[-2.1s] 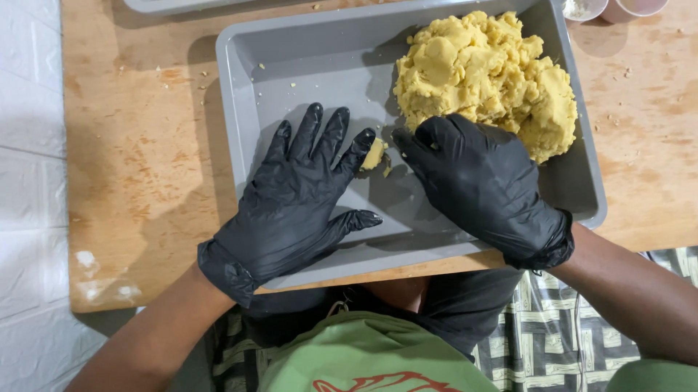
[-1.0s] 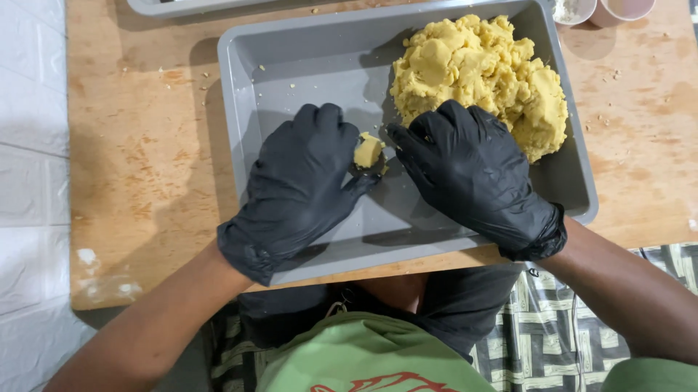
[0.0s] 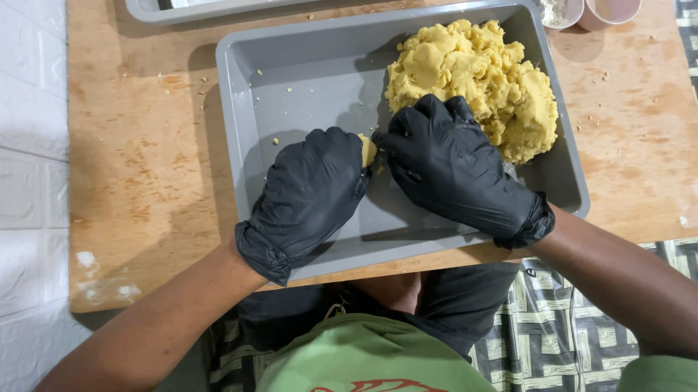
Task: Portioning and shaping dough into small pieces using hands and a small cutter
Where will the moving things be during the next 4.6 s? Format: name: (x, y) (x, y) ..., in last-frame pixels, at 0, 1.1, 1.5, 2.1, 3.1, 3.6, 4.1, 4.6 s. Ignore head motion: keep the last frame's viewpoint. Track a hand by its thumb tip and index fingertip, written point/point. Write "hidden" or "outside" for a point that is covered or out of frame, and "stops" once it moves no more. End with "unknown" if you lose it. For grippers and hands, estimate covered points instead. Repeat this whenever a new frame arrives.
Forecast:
small metal cookie cutter: (368, 156) (369, 158) (370, 159) (370, 159) (344, 180) (327, 205) (302, 187) (302, 187)
small yellow dough lump: hidden hidden hidden hidden (413, 157) (427, 197) stops
left hand: (351, 152)/(338, 165) (351, 154)/(338, 157) (348, 155)/(338, 158) (354, 157)/(339, 159) (340, 189)/(319, 190) (327, 220)/(306, 208) (290, 122)/(276, 95) (296, 131)/(279, 104)
right hand: (391, 152)/(380, 135) (388, 160)/(382, 143) (389, 159)/(383, 144) (388, 160)/(383, 148) (389, 152)/(375, 134) (398, 150)/(378, 130) (380, 135)/(352, 128) (373, 147)/(338, 146)

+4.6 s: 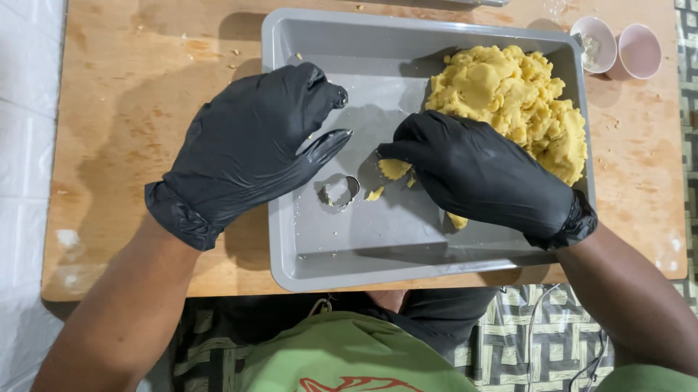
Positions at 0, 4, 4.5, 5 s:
shaped yellow dough piece: (394, 167) outside outside hidden
left hand: (344, 131)/(332, 99) (243, 216)/(231, 179) (239, 218)/(233, 178) (299, 217)/(303, 179)
right hand: (419, 161)/(380, 154) outside unknown

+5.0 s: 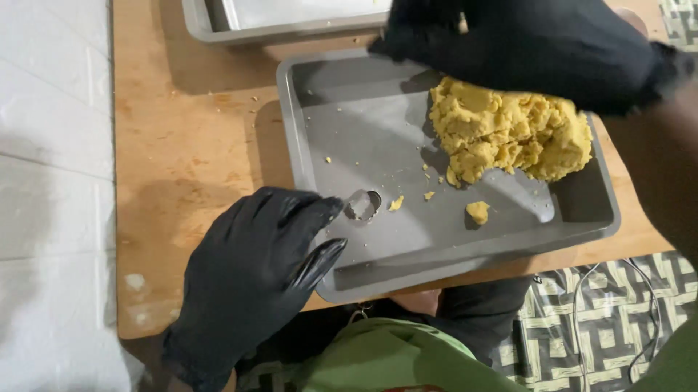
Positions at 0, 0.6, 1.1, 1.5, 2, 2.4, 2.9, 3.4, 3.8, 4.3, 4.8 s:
small metal cookie cutter: (363, 205) (380, 206) (444, 199) (458, 192) (444, 179) (432, 142) (395, 142) (426, 141) (420, 196) stops
left hand: (335, 238)/(334, 204) (381, 207)/(373, 195) (440, 207)/(439, 205) (456, 214)/(450, 187) (455, 210)/(448, 178) (422, 150)/(415, 145) (404, 133)/(379, 159) (426, 154)/(411, 167) (415, 214)/(412, 199) (442, 201)/(436, 175) (425, 191)/(437, 158)

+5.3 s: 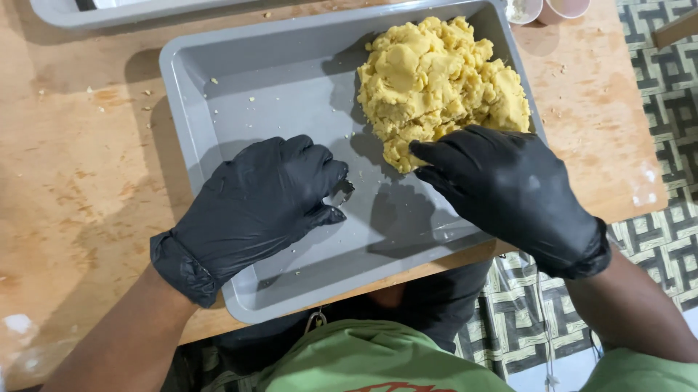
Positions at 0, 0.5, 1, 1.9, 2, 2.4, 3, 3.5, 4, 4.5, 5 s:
small yellow dough portion: hidden hidden hidden hidden hidden (405, 181) (430, 173) (438, 170) (438, 159) (418, 173) (339, 198)
left hand: (330, 198)/(327, 181) (329, 200)/(338, 183) (329, 215)/(358, 166) (329, 218)/(328, 181) (325, 217)/(325, 192) (323, 211)/(325, 185) (332, 215)/(324, 193) (333, 216)/(317, 194) (340, 208)/(333, 183) (334, 203)/(336, 186) (338, 211)/(316, 201)
right hand: (424, 172)/(415, 148) (421, 169)/(393, 157) (430, 179)/(409, 147) (411, 180)/(399, 149) (405, 186)/(384, 146) (409, 190)/(396, 173) (447, 175)/(427, 165) (425, 180)/(433, 165) (440, 166)/(434, 141) (427, 183)/(417, 161) (344, 207)/(342, 190)

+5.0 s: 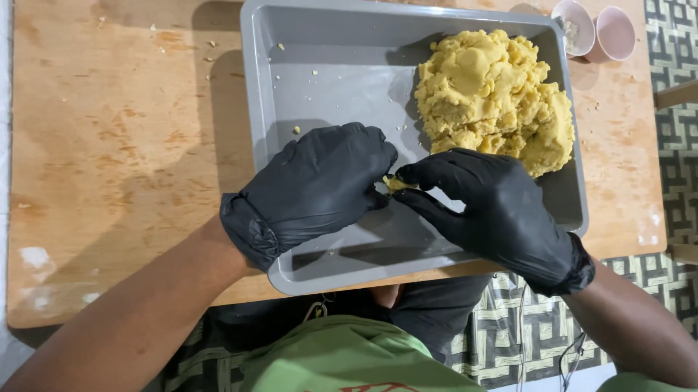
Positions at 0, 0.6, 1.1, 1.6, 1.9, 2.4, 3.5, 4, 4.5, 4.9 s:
left hand: (390, 198)/(377, 183) (356, 169)/(392, 167) (381, 174)/(382, 177) (378, 170)/(374, 176) (364, 168)/(349, 172) (360, 172)/(345, 171) (362, 156)/(341, 145) (349, 170)/(348, 171) (357, 180)/(356, 180) (370, 185)/(361, 188)
right hand: (401, 194)/(403, 176) (407, 192)/(406, 167) (405, 191)/(401, 165) (415, 181)/(403, 176) (430, 185)/(400, 172) (406, 204)/(383, 156) (417, 206)/(393, 175) (392, 199)/(388, 159) (400, 197)/(392, 162) (402, 194)/(398, 167)

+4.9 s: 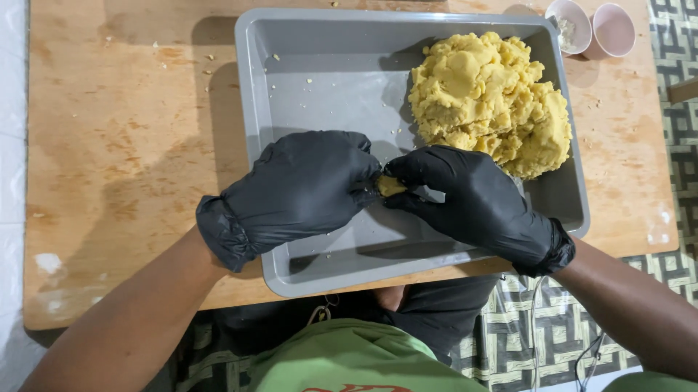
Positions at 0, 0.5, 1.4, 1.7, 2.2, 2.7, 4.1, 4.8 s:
left hand: (363, 189)/(356, 191) (370, 216)/(386, 173) (390, 238)/(398, 179) (388, 234)/(391, 180) (374, 208)/(379, 165) (389, 204)/(385, 166) (369, 186)/(378, 158) (391, 198)/(368, 169)
right hand: (397, 197)/(391, 170) (393, 202)/(397, 175) (440, 210)/(417, 187) (438, 198)/(407, 180) (428, 204)/(403, 186) (426, 212)/(409, 181) (411, 218)/(405, 176) (421, 206)/(414, 169)

